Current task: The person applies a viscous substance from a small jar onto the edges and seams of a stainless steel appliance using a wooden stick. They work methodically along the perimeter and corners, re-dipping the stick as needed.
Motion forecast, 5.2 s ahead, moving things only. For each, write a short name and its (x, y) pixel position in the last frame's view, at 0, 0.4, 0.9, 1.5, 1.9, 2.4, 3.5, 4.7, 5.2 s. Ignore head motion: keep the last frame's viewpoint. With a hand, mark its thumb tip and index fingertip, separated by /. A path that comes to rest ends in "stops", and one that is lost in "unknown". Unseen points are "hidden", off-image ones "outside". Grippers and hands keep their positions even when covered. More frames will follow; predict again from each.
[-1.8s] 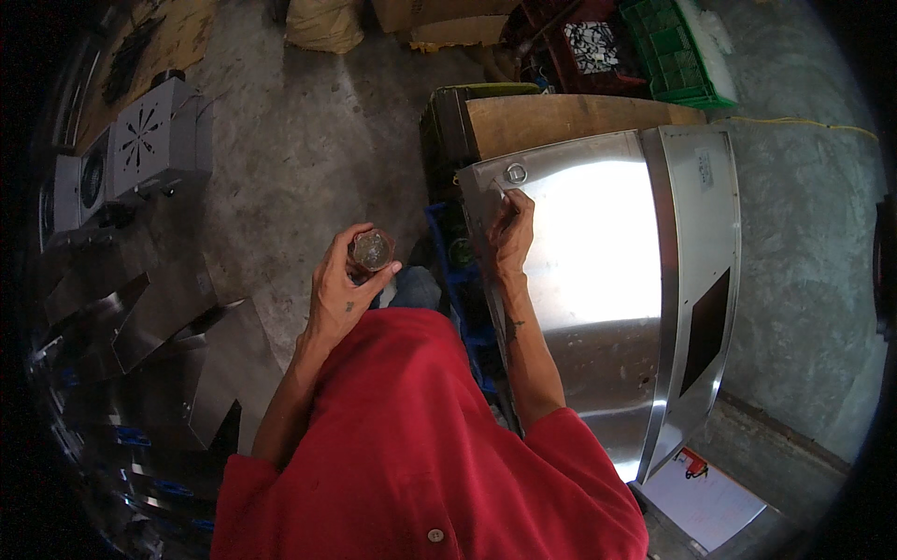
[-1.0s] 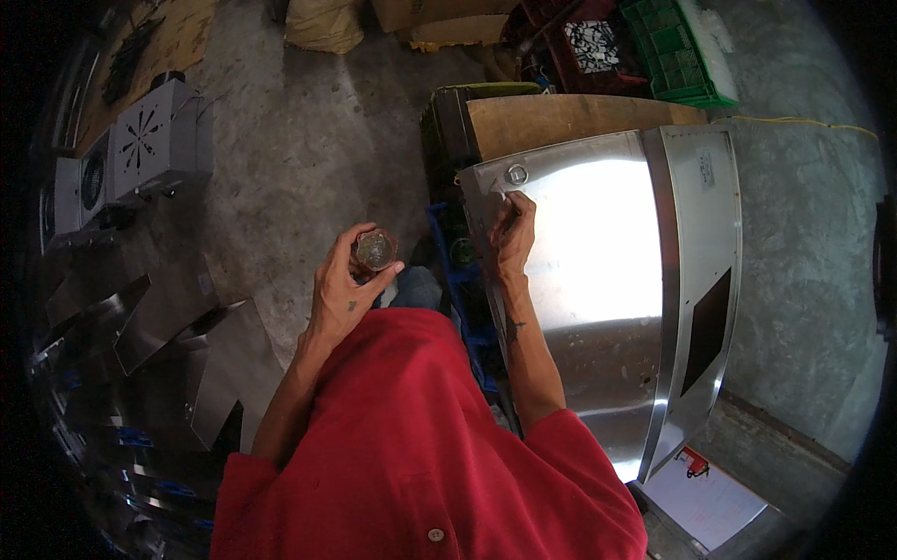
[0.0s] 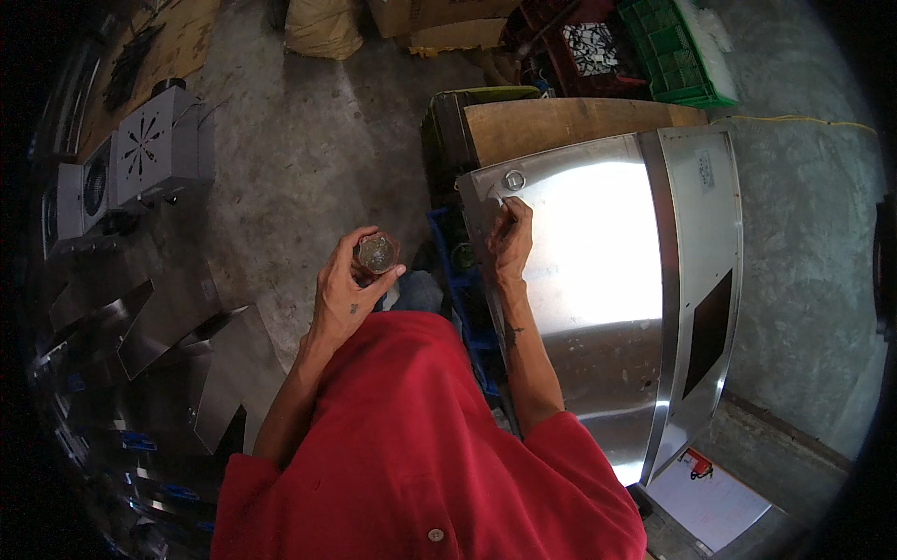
small glass jar: (376, 253) (378, 255) (375, 256) (373, 258) (378, 254) (397, 248) (371, 261) stops
thin wooden stick: (503, 204) (502, 204) (537, 174) (541, 170) (536, 197) (414, 251) (537, 190) stops
left hand: (399, 270)/(375, 229) (400, 271)/(377, 231) (399, 272)/(375, 232) (397, 274)/(373, 233) (399, 271)/(375, 229) (406, 267)/(391, 220) (391, 277)/(370, 234) stops
right hand: (498, 213)/(506, 202) (496, 213)/(505, 202) (538, 183)/(546, 175) (541, 175)/(550, 166) (546, 213)/(551, 204) (421, 260)/(422, 248) (549, 195)/(548, 196) stops

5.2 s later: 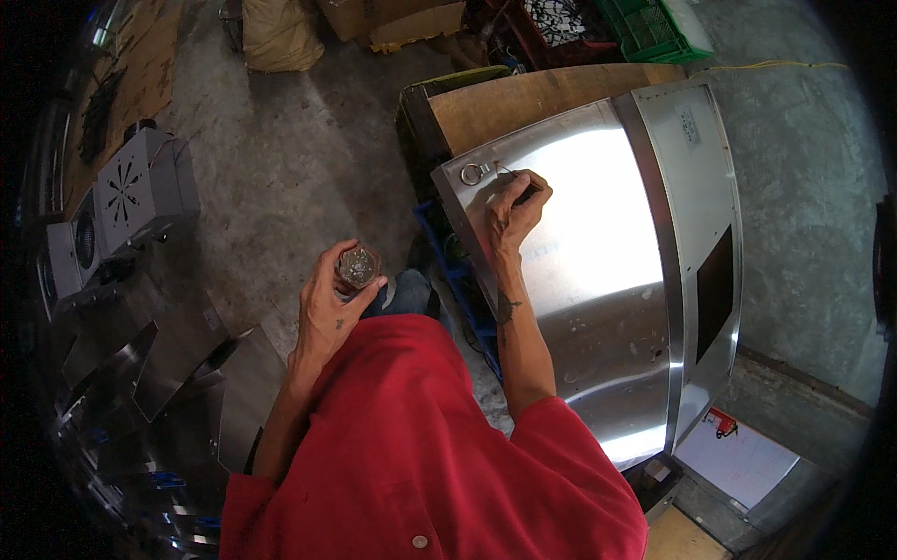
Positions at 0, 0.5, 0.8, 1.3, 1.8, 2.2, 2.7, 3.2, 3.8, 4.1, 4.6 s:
small glass jar: (357, 267) (358, 267) (359, 265) (359, 266) (359, 263) (381, 240) (406, 224) (451, 177) (507, 174) stops
thin wooden stick: (509, 172) (508, 172) (509, 171) (509, 171) (518, 190) (407, 242) (434, 223) (676, 129) (666, 109) stops
left hand: (379, 282)/(353, 240) (380, 281)/(353, 239) (379, 281)/(353, 239) (380, 280)/(354, 240) (381, 277)/(355, 236) (397, 259)/(373, 213) (417, 243)/(400, 191) (471, 201)/(456, 143) (523, 199)/(509, 147) (530, 198)/(516, 144) (523, 196)/(511, 144)
right hand: (521, 174)/(524, 175) (520, 175)/(522, 176) (519, 175)/(522, 177) (518, 175)/(522, 175) (531, 195)/(533, 196) (420, 246)/(427, 236) (449, 223)/(451, 218) (688, 134)/(678, 135) (686, 112)/(675, 115) stops

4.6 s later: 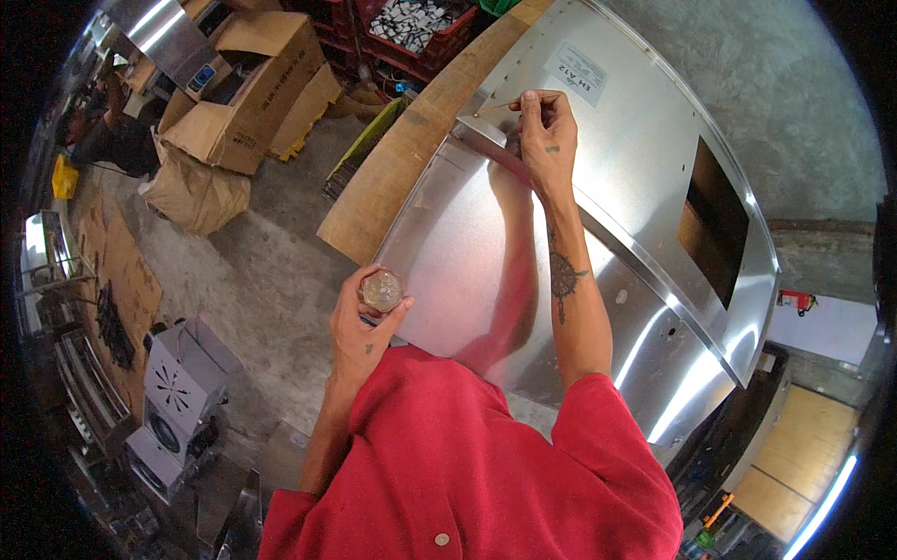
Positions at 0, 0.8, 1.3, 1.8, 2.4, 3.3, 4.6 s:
small glass jar: (380, 291) (382, 290) (383, 291) (391, 267) (392, 266) (374, 293) (378, 287)
thin wooden stick: (505, 105) (501, 108) (506, 106) (403, 261) (417, 255) (500, 114) (501, 106)
left hand: (406, 302)/(375, 267) (407, 302)/(377, 266) (407, 301)/(377, 266) (407, 282)/(376, 242) (412, 279)/(376, 241) (400, 302)/(364, 269) (404, 296)/(370, 263)
right hand: (527, 93)/(522, 101) (526, 94)/(522, 104) (535, 94)/(530, 103) (421, 260)/(421, 251) (434, 249)/(433, 247) (530, 97)/(523, 109) (528, 91)/(525, 101)

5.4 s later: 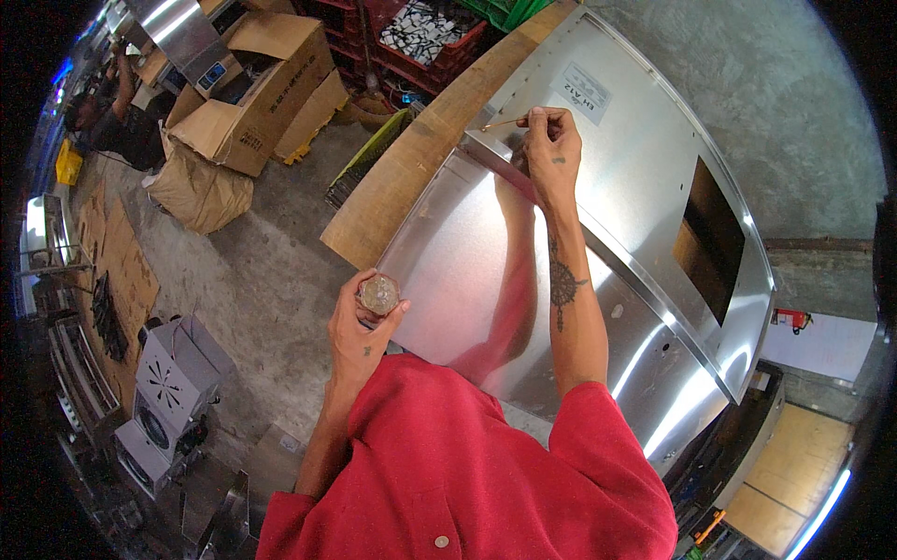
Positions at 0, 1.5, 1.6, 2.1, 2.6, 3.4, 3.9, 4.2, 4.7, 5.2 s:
small glass jar: (377, 294) (396, 269) (388, 268) (374, 279) (376, 187) (382, 159) stops
thin wooden stick: (506, 123) (419, 259) (442, 236) (531, 103) (526, 113) (499, 130) (493, 136) stops
left hand: (403, 305)/(372, 271) (416, 281)/(387, 241) (412, 281)/(382, 243) (401, 289)/(369, 256) (399, 185)/(367, 176) (409, 151)/(373, 148) stops
right hand: (533, 107)/(529, 115) (439, 262)/(441, 252) (463, 230)/(465, 223) (559, 90)/(551, 96) (540, 100)/(538, 106) (513, 121)/(513, 120) (509, 126)/(508, 128) stops

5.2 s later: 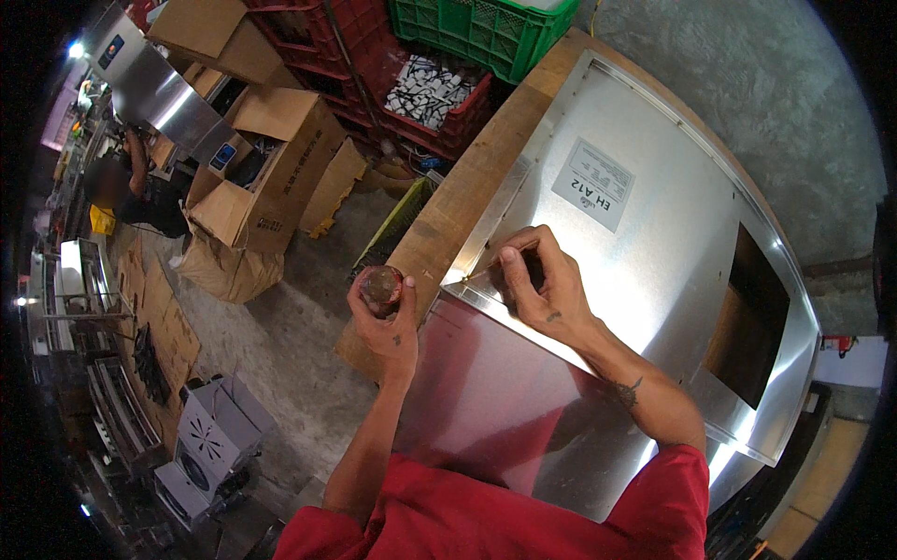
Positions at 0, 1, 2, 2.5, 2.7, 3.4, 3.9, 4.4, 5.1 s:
small glass jar: (381, 288) (408, 282) stops
thin wooden stick: (484, 270) (412, 302) (531, 225) (517, 227) (516, 226) (514, 227) (516, 225) stops
left hand: (407, 278)/(370, 271) (430, 288)/(386, 265) (426, 278)/(381, 260) stops
right hand: (502, 257)/(505, 254) (426, 312)/(420, 296) (559, 198)/(554, 202) (541, 200)/(539, 204) (541, 200)/(539, 205) (541, 200)/(539, 208) (540, 200)/(539, 208) (542, 200)/(539, 207) (555, 212)/(552, 213)

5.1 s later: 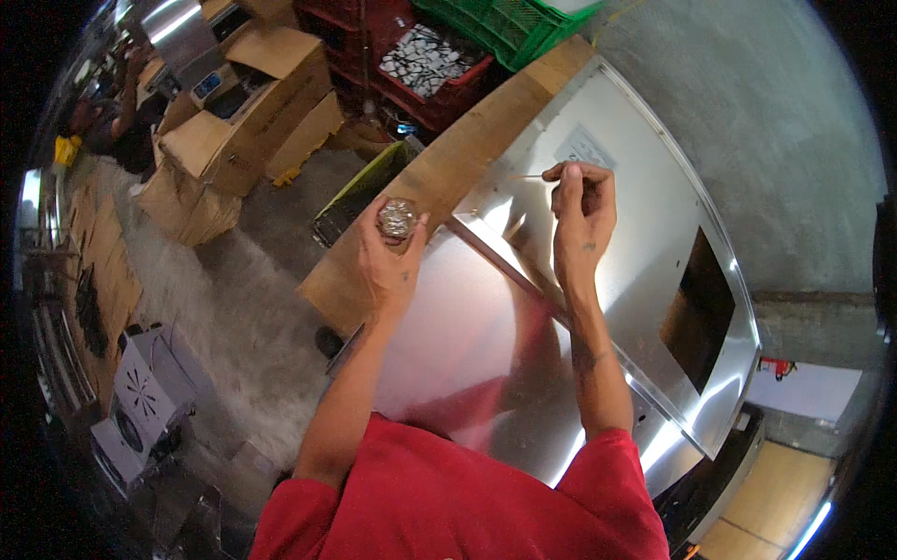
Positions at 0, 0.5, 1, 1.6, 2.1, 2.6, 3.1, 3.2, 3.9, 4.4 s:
thin wooden stick: (534, 176) (415, 216) (542, 158) (534, 163) (533, 164) (533, 164) (532, 164) (532, 164) (534, 164) (448, 219)
right hand: (566, 171)/(560, 173) (426, 228)/(426, 213) (576, 156)/(570, 157) (562, 146)/(559, 150) (563, 145)/(557, 152) (561, 147)/(557, 150) (560, 148)/(555, 153) (562, 148)/(556, 152) (565, 147)/(562, 152) (469, 218)/(475, 207)

